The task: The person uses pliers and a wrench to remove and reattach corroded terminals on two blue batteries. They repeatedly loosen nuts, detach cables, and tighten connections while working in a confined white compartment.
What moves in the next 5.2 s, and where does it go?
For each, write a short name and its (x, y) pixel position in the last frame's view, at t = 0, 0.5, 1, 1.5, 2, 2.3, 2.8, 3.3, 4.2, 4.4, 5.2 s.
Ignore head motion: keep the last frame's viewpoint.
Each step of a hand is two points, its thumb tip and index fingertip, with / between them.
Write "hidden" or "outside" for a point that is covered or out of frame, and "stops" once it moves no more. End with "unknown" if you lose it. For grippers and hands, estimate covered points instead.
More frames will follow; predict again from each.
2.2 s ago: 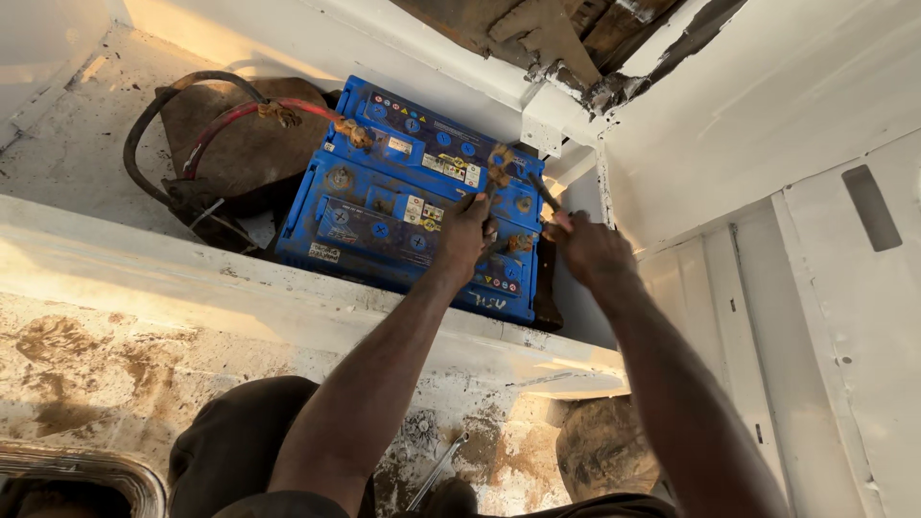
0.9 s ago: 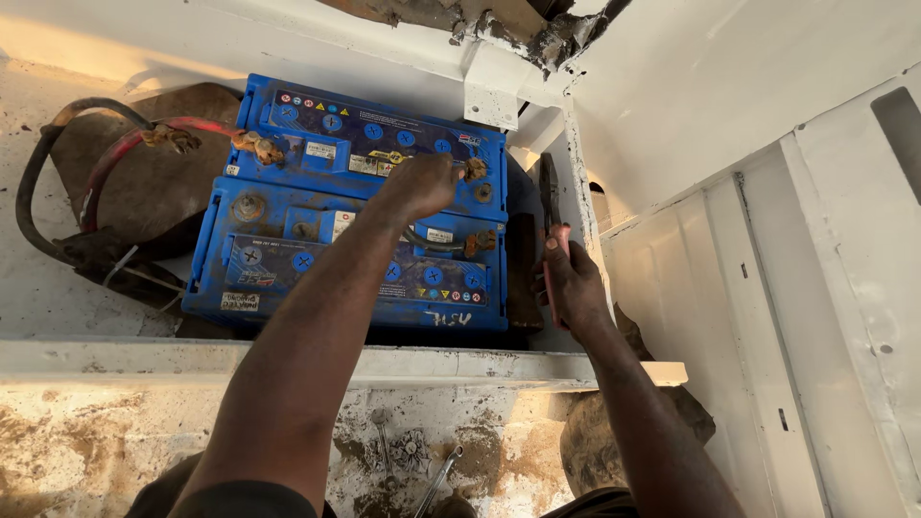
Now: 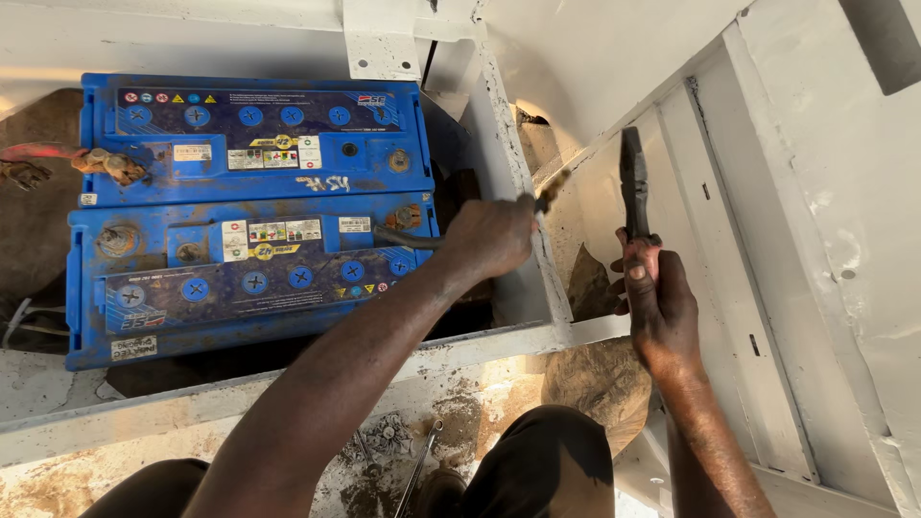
red-handled pliers: (638, 233) (682, 272) (627, 229) (573, 226) (581, 232) (590, 226) (623, 218) (466, 451) (363, 471) (370, 457) hidden
short black jumper cable: (439, 242) (431, 232) (428, 236) (439, 232) (442, 233) (439, 232) (439, 237) (382, 256) (240, 246) (239, 247) (250, 229)
corroded brass terminal clamp: (553, 187) (541, 209) (542, 181) (556, 183) (550, 203) (552, 196) (539, 205) hidden hidden hidden hidden
left hand: (530, 224)/(516, 216) (505, 210)/(494, 218) (513, 223)/(496, 218) (505, 226)/(507, 215) (520, 228)/(514, 206) (526, 227)/(511, 204) (528, 225)/(512, 204) (509, 239)/(489, 235) (135, 147)/(157, 168) (111, 150)/(167, 201) (175, 340)/(167, 352)
right hand: (635, 266)/(629, 258) (668, 301)/(660, 290) (615, 266)/(611, 264) (584, 240)/(598, 247) (586, 239)/(595, 251) (596, 238)/(609, 245) (611, 239)/(622, 262) (503, 472)/(499, 434) (402, 468)/(373, 464) (416, 468)/(416, 451) (363, 123)/(358, 117)

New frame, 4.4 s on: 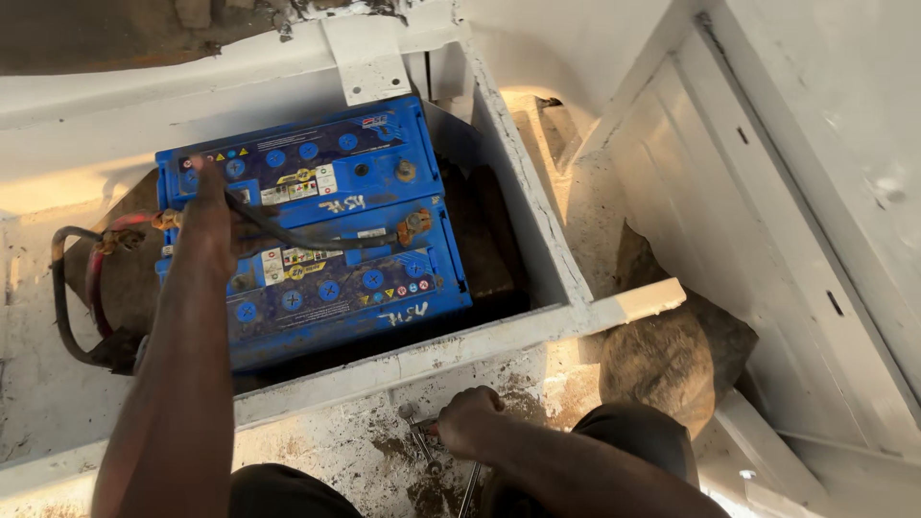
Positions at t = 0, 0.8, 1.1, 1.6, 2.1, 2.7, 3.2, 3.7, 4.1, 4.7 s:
red-handled pliers: (427, 427) hidden hidden hidden (472, 420) stops
short black jumper cable: (298, 240) (301, 219) stops
corroded brass terminal clamp: hidden hidden hidden hidden (510, 100) (360, 289) (371, 305) (386, 304) (388, 307) (409, 320)
left hand: (199, 173)/(244, 211) (252, 317)/(247, 328) (236, 326)/(232, 341) (220, 339)/(220, 356) (226, 334)/(228, 339) (244, 420)/(277, 376) (248, 441)/(284, 407) (238, 451)/(288, 403) (248, 456)/(287, 374) (271, 457)/(305, 362)
right hand: (476, 443)/(476, 428) (395, 123)/(392, 118) (389, 140)/(389, 134) (418, 143)/(421, 135) (472, 161)/(479, 132) (255, 408)/(230, 388) (258, 437)/(243, 392) (287, 408)/(284, 386) (246, 416)/(271, 400) (281, 417)/(299, 395)

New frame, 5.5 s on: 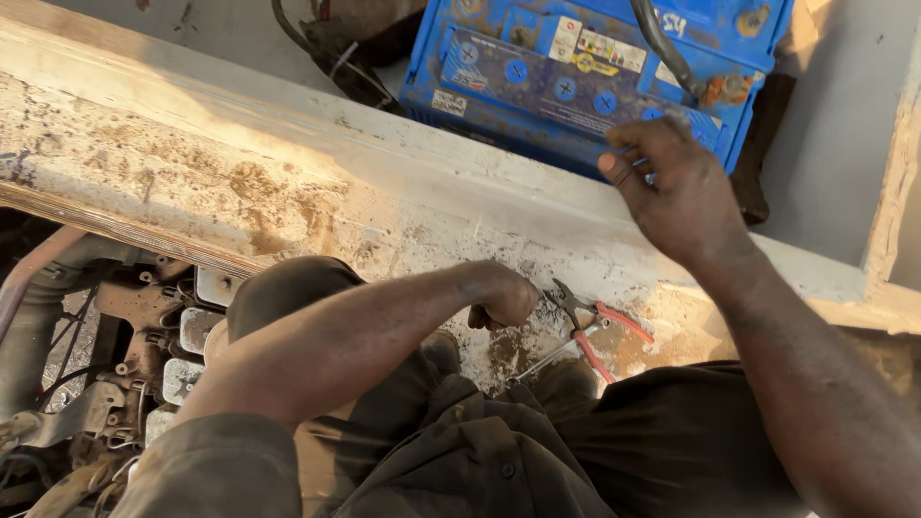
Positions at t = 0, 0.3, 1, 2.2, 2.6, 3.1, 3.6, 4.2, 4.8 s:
corroded brass terminal clamp: (541, 310) (526, 299) (499, 278) stops
long black cable with brass clamp: (283, 22) (283, 22) outside outside outside (464, 147) (376, 109) (385, 101) (339, 24)
left hand: (511, 316)/(514, 315) (564, 270)/(558, 263) outside (507, 63)/(508, 64) (500, 107)/(498, 116) (495, 277)/(485, 272) (520, 258)/(527, 276) (531, 269)/(535, 283) (544, 308)/(545, 299)
right hand: (599, 156)/(613, 134) (529, 172)/(542, 128) (520, 166)/(544, 131) (545, 142)/(554, 108) (488, 141)/(489, 116) (445, 126)/(441, 140) (444, 230)/(419, 215) (483, 193)/(446, 195) (506, 153)/(490, 128)

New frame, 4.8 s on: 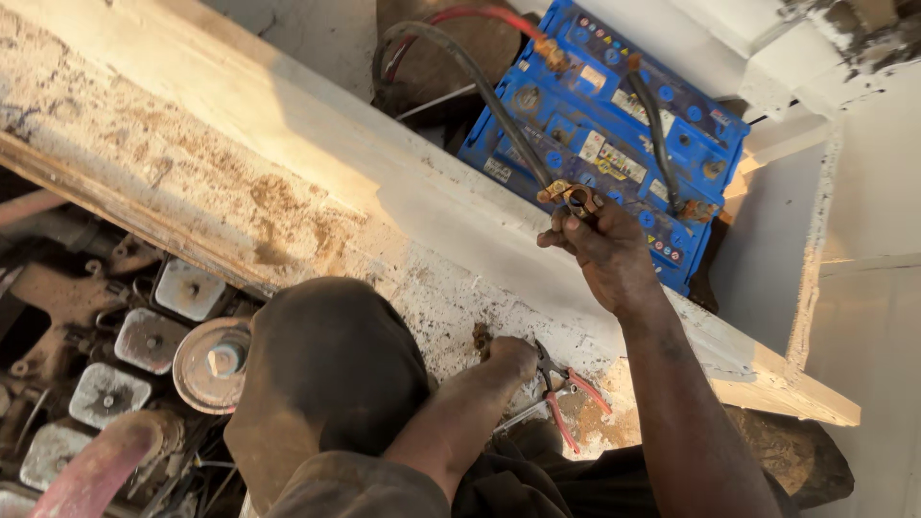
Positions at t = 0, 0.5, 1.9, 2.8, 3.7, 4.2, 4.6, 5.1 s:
long black cable with brass clamp: (482, 86) (499, 35) (471, 88) (493, 89) (503, 88) (484, 61) (520, 71) (497, 61)
left hand: (519, 377)/(520, 369) (586, 133)/(605, 71) (594, 146)/(589, 117) (600, 150)/(597, 127) (642, 115)/(627, 114) (640, 101)/(623, 120) (496, 345)/(480, 338) (471, 386)/(469, 386)
right hand: (569, 219)/(555, 198) (633, 151)/(616, 125) (624, 134)/(606, 137) (648, 133)/(618, 126) (641, 144)/(606, 137) (638, 138)/(607, 133) (660, 135)/(618, 131) (604, 154)/(583, 146)

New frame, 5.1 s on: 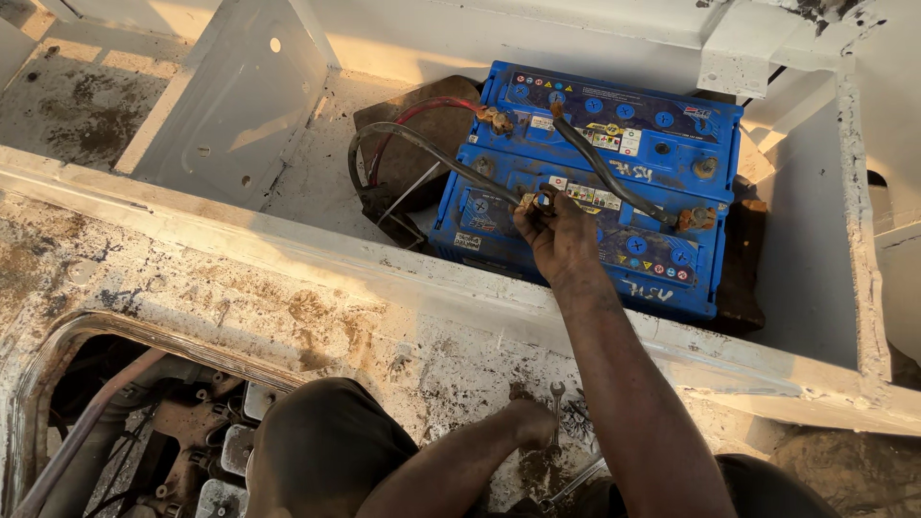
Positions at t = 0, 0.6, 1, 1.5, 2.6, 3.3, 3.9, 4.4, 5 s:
long black cable with brass clamp: (436, 152) (430, 153) (369, 129) (374, 131) (360, 150) (479, 210) (403, 167) (358, 198) (352, 197)
small steel wrench: (557, 413) (557, 413) (557, 413) (557, 413) (557, 413) hidden hidden (451, 398) (385, 326)
left hand: (534, 445)/(532, 445) (573, 391)/(562, 394) (453, 199)/(463, 174) (444, 197)/(456, 179) (466, 226)/(460, 202) (548, 402)/(547, 401) (539, 407)/(531, 394) (429, 406)/(414, 427) (376, 344)/(368, 350)
right hand: (564, 193)/(540, 192) (547, 193)/(523, 196) (501, 174)/(489, 180) (486, 170)/(490, 172) (478, 184)/(466, 200) (524, 209)/(506, 225) (516, 206)/(492, 220) (408, 275)/(404, 288) (403, 278)/(394, 294)

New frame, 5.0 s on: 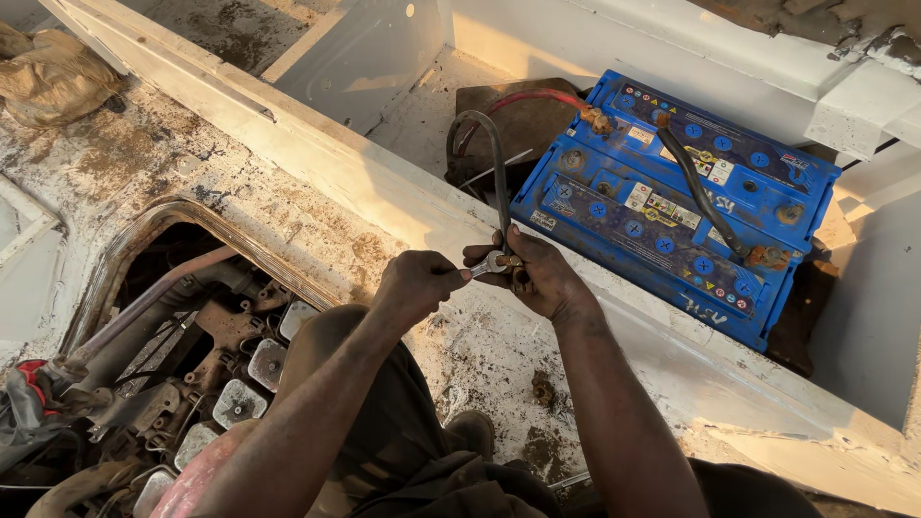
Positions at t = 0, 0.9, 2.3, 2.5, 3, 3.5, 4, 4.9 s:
small steel wrench: (472, 270) (476, 274) (475, 272) (478, 273) (479, 278) (451, 263) (451, 252) (461, 274)
left hand: (468, 279)/(454, 285) (470, 281)/(467, 296) (478, 273)/(480, 300) (478, 276)/(493, 301) (479, 279)/(490, 300) (454, 263)/(455, 274) (436, 245)/(422, 245) (451, 279)/(443, 291)
right hand: (514, 229)/(497, 242) (517, 222)/(497, 245) (509, 210)/(498, 244) (505, 208)/(487, 238) (503, 215)/(487, 243) (512, 213)/(484, 228) (519, 214)/(488, 225) (509, 222)/(484, 236)

